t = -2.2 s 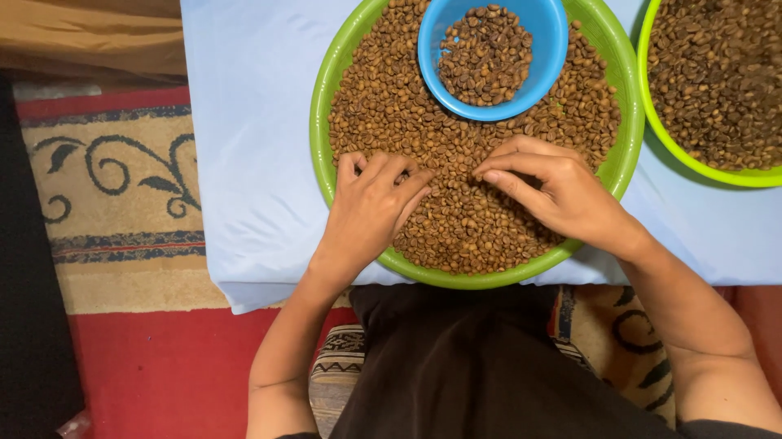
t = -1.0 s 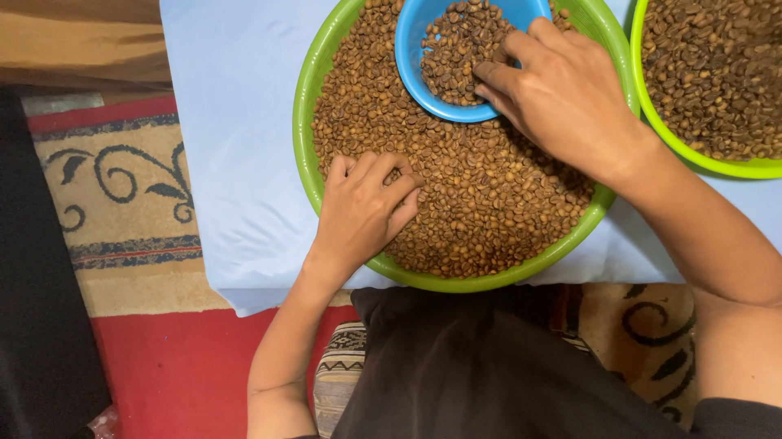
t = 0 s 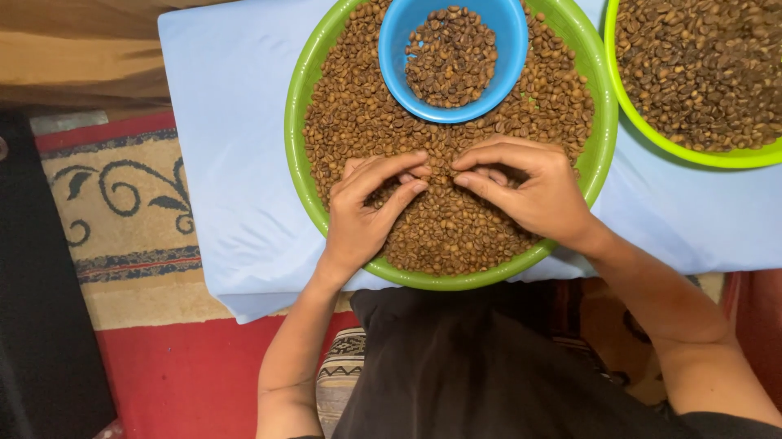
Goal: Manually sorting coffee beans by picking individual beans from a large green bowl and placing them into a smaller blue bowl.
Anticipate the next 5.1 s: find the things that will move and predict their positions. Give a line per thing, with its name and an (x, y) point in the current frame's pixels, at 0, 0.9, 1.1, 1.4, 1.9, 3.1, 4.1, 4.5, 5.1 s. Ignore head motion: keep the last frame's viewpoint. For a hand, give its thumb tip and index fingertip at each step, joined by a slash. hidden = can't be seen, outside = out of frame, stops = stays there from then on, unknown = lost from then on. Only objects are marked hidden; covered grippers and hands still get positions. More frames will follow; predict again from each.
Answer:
brown coffee bean: (428, 177) (409, 139) (413, 98) (441, 71) hidden hidden hidden hidden hidden
brown coffee bean: (455, 173) (461, 95) hidden hidden hidden hidden hidden hidden hidden
brown coffee bean: hidden hidden hidden hidden hidden (476, 168) (433, 65) hidden hidden
left hand: (426, 183)/(428, 156) (406, 148)/(405, 139) (412, 98)/(413, 90) (438, 70)/(432, 68) (455, 103)/(449, 91) (472, 175)/(468, 163) (433, 68)/(428, 59) (420, 114)/(419, 106) (437, 208)/(437, 193)
right hand: (463, 179)/(458, 167) (470, 103)/(470, 84) (491, 148)/(486, 128) (492, 185)/(488, 174) (496, 192)/(491, 179) (488, 173)/(484, 163) (507, 169)/(505, 149) (479, 149)/(478, 140) (469, 149)/(475, 133)

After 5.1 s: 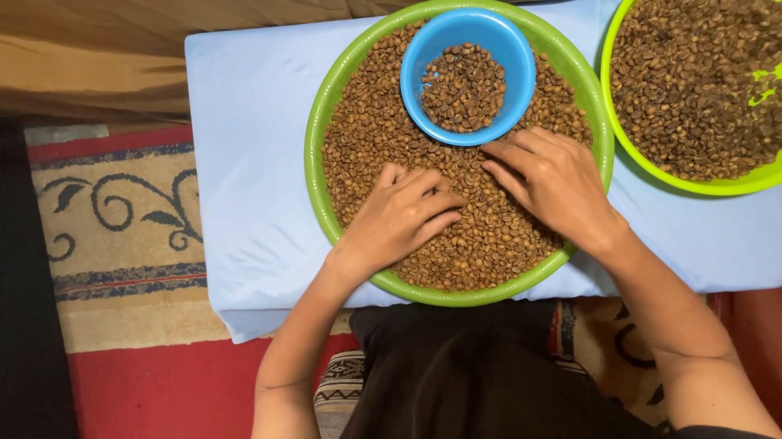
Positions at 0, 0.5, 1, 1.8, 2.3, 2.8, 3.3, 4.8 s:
left hand: (459, 219)/(458, 206) (470, 216)/(463, 211) (472, 179)/(473, 167) (456, 99)/(453, 101) (465, 156)/(463, 151) (431, 195)/(432, 183) (415, 212)/(417, 200) (432, 164)/(427, 160)
right hand: (488, 167)/(492, 153) (495, 169)/(499, 159) (495, 173)/(489, 162) (542, 136)/(530, 124) (523, 146)/(515, 135) (516, 166)/(510, 155) (509, 194)/(505, 178) (504, 199)/(500, 187)

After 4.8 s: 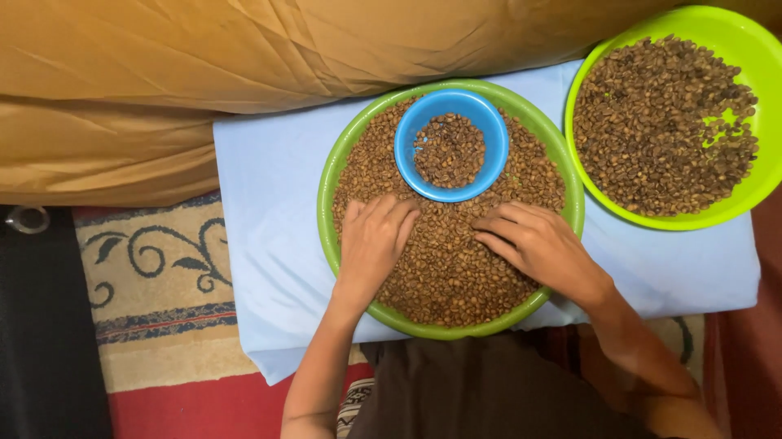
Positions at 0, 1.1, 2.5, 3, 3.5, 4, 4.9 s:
brown coffee bean: hidden hidden (523, 164) (463, 158) hidden hidden hidden
left hand: (419, 212)/(415, 208) (437, 191)/(439, 185) (412, 222)/(415, 215) (392, 227)/(392, 220) (400, 256)/(394, 232) (397, 248)/(402, 234) (405, 274)/(404, 271)
right hand: (483, 240)/(480, 229) (538, 186)/(531, 183) (529, 172)/(526, 159) (467, 162)/(468, 153) (471, 201)/(472, 187) (478, 244)/(465, 240) (437, 266)/(437, 256)

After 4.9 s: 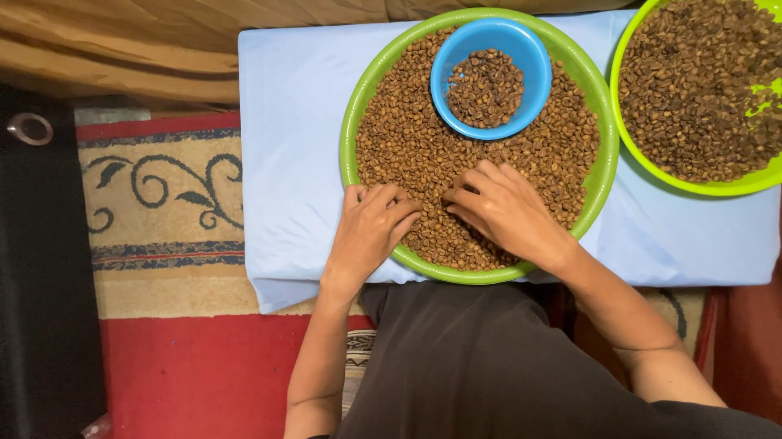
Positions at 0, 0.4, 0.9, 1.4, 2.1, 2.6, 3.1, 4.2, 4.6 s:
left hand: (420, 214)/(420, 211) (446, 198)/(451, 196) (476, 100)/(476, 98) (471, 103)/(467, 105) (513, 187)/(498, 190) (492, 149)/(486, 144) (468, 103)/(464, 101) (445, 168)/(445, 165) (446, 195)/(449, 187)
right hand: (453, 211)/(454, 202) (474, 193)/(475, 186) (524, 193)/(523, 185) (550, 190)/(546, 182) (529, 201)/(529, 193) (504, 217)/(508, 212) (497, 211)/(501, 208) (480, 123)/(477, 119) (482, 126)/(475, 111)

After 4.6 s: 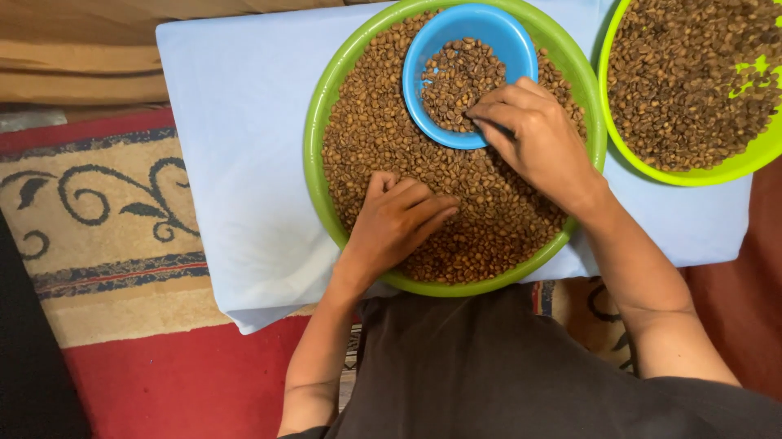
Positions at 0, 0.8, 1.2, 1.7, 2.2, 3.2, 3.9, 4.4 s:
brown coffee bean: hidden hidden hidden (544, 189) (543, 185) (494, 119) hidden hidden
left hand: (451, 212)/(454, 202) (525, 231)/(529, 235) (549, 229)/(551, 220) (537, 194)/(543, 185) (537, 189)/(538, 181) (496, 126)/(488, 116) (547, 196)/(545, 183) (536, 179)/(540, 173)
right hand: (481, 127)/(473, 112) (546, 192)/(543, 180) (560, 218)/(556, 207) (552, 227)/(553, 225) (558, 223)/(557, 222) (531, 120)/(530, 109) (569, 139)/(567, 128) (587, 195)/(582, 182)

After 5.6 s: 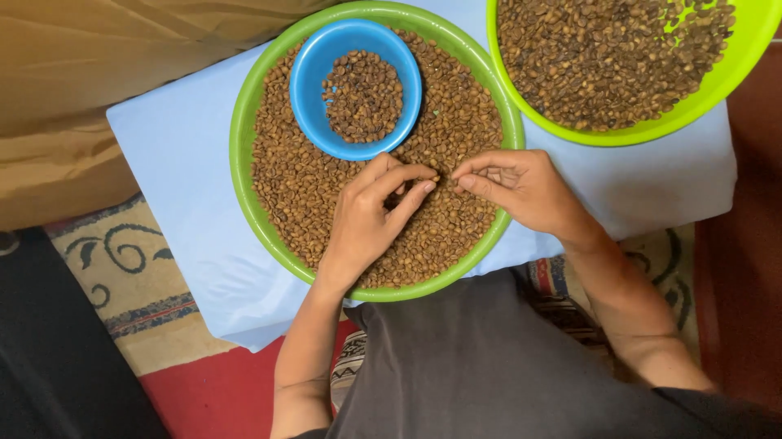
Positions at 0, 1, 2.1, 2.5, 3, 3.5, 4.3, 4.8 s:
brown coffee bean: (436, 178) (338, 142) hidden hidden hidden hidden hidden hidden
brown coffee bean: (456, 180) (356, 127) hidden hidden hidden hidden hidden hidden
left hand: (430, 189)/(434, 175) (333, 147)/(331, 145) (454, 192)/(456, 182) (460, 192)/(451, 189) (467, 193)/(463, 181) (442, 179)/(442, 171) (426, 213)/(427, 207) (409, 224)/(410, 214)
right hand: (466, 183)/(456, 174) (363, 134)/(359, 125) (490, 194)/(496, 189) (483, 187)/(491, 184) (478, 182)/(474, 168) (482, 171)/(477, 159) (464, 223)/(471, 217) (432, 221)/(428, 209)

